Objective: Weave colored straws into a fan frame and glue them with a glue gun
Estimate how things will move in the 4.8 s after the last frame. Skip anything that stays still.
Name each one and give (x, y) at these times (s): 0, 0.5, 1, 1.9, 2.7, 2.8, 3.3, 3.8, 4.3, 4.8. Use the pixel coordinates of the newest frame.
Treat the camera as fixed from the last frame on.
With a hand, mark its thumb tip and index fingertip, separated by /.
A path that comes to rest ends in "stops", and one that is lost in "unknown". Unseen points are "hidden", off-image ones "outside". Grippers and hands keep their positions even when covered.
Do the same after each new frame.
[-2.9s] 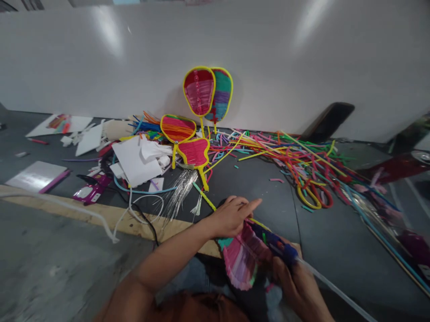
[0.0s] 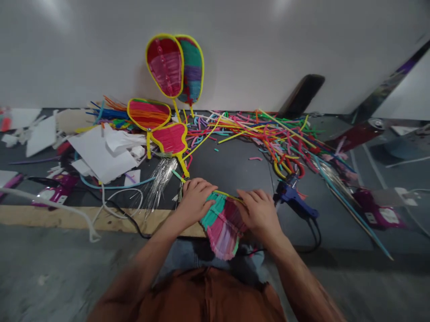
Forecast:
left hand: (214, 200)/(217, 189) (213, 199)/(218, 189) (214, 199)/(217, 194) (215, 199)/(221, 189) (212, 202)/(224, 194) (210, 204)/(224, 197) (217, 204)/(225, 197) (219, 192)/(222, 195) (214, 189)/(220, 189) (195, 205)/(191, 200)
right hand: (238, 201)/(236, 192) (232, 204)/(230, 201) (232, 207)/(228, 205) (240, 202)/(235, 201) (242, 217)/(237, 213) (243, 222)/(237, 217) (241, 209)/(236, 206) (241, 202)/(237, 204) (242, 204)/(234, 203) (249, 216)/(241, 211)

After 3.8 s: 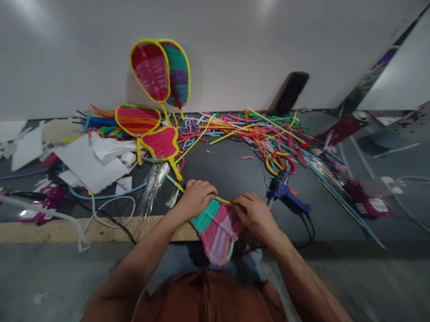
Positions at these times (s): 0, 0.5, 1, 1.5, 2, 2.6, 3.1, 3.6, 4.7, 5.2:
teal and pink woven fan: (218, 229) (218, 229) (220, 231) (218, 235) (224, 230) (221, 232) (213, 237) (228, 214) hidden hidden
orange and red fan with yellow rim: (138, 120) (138, 120) (138, 120) (138, 120) (138, 120) (138, 120) (138, 120) (138, 120) (125, 108) (106, 104)
left hand: (212, 194)/(216, 197) (207, 192)/(213, 191) (188, 209)/(184, 204) (195, 217)/(197, 203) (205, 202)/(198, 199) (205, 203)/(198, 202) (199, 210)/(194, 208) (176, 173)/(174, 163) (123, 111)/(120, 114) (97, 104)/(93, 107)
right hand: (235, 203)/(231, 205) (236, 205)/(228, 204) (242, 216)/(234, 212) (252, 264)/(234, 254) (249, 217)/(238, 215) (241, 211)/(234, 212) (231, 215)/(227, 212) (246, 196)/(242, 194) unknown

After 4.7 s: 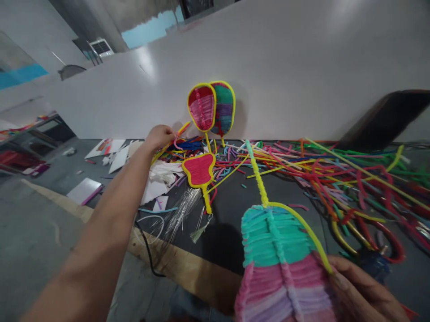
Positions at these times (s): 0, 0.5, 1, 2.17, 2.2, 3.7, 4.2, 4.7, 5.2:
teal and pink woven fan: hidden hidden (280, 272) (247, 310) (247, 310) (248, 315) (248, 317) (244, 315) (243, 317)
orange and red fan with yellow rim: (177, 135) (165, 132) hidden (181, 151) stops
left hand: (176, 137)/(174, 139) (159, 132)/(157, 134) unknown

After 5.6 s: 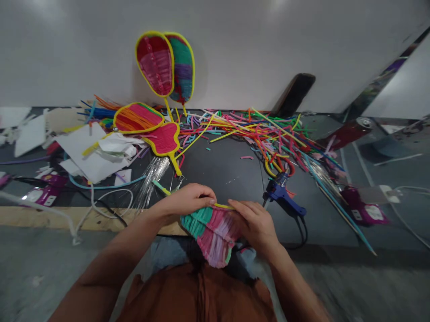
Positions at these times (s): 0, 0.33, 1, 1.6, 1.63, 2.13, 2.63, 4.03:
teal and pink woven fan: (212, 232) (213, 228) (211, 225) (209, 217) (209, 217) (210, 219) (208, 221) (212, 228)
blue hot glue gun: (280, 194) (280, 194) (280, 194) (279, 191) (278, 190) (294, 206) (241, 205) (301, 194)
left hand: (218, 202)/(215, 207) (215, 207)/(220, 196) (211, 201)/(218, 199) (210, 192)/(214, 189) (210, 192)/(214, 190) (209, 192)/(215, 191) (209, 193)/(215, 192) (215, 199)/(215, 197)
right hand: (232, 212)/(227, 203) (235, 206)/(228, 202) (263, 197)/(258, 188) (283, 199)/(284, 184) (284, 199)/(284, 185) (289, 216)/(281, 212) (241, 215)/(237, 199) (221, 205)/(217, 201)

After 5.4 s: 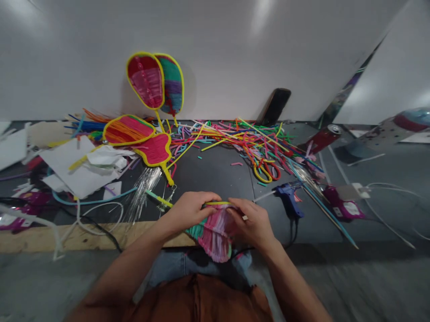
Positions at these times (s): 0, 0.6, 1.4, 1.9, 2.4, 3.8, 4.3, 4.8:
teal and pink woven fan: (214, 232) (208, 227) (209, 232) (210, 239) (215, 236) (218, 242) stops
left hand: (215, 209)/(222, 202) (210, 205)/(214, 199) (210, 209)/(215, 198) (213, 211)/(218, 199) (215, 204)/(214, 207) (215, 220)/(219, 221) (215, 220)/(219, 222) (229, 219)/(224, 222)
right hand: (231, 208)/(225, 201) (239, 210)/(235, 198) (247, 199)/(247, 213) (227, 210)/(220, 209) (235, 208)/(229, 208) (235, 215)/(227, 215) stops

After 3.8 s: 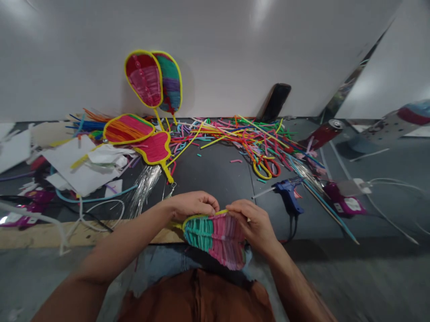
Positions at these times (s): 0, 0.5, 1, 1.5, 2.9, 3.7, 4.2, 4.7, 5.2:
teal and pink woven fan: (216, 238) (216, 239) (215, 239) (220, 238) (219, 222) stops
blue hot glue gun: (288, 192) (288, 192) (288, 192) (288, 192) (285, 191) (311, 183) (245, 192) stops
left hand: (213, 217)/(218, 218) (214, 217)/(217, 218) (227, 215)/(222, 218) (226, 211)/(223, 216) (216, 195)/(215, 197) (216, 194)/(217, 191) (216, 194)/(217, 192) (215, 203)/(216, 192) (216, 203)/(215, 194)
right hand: (233, 211)/(225, 211) (232, 211)/(225, 211) (231, 213)/(224, 210) (239, 208)/(231, 204) (281, 190)/(286, 181) (301, 192)/(302, 186) (248, 199)/(244, 201) stops

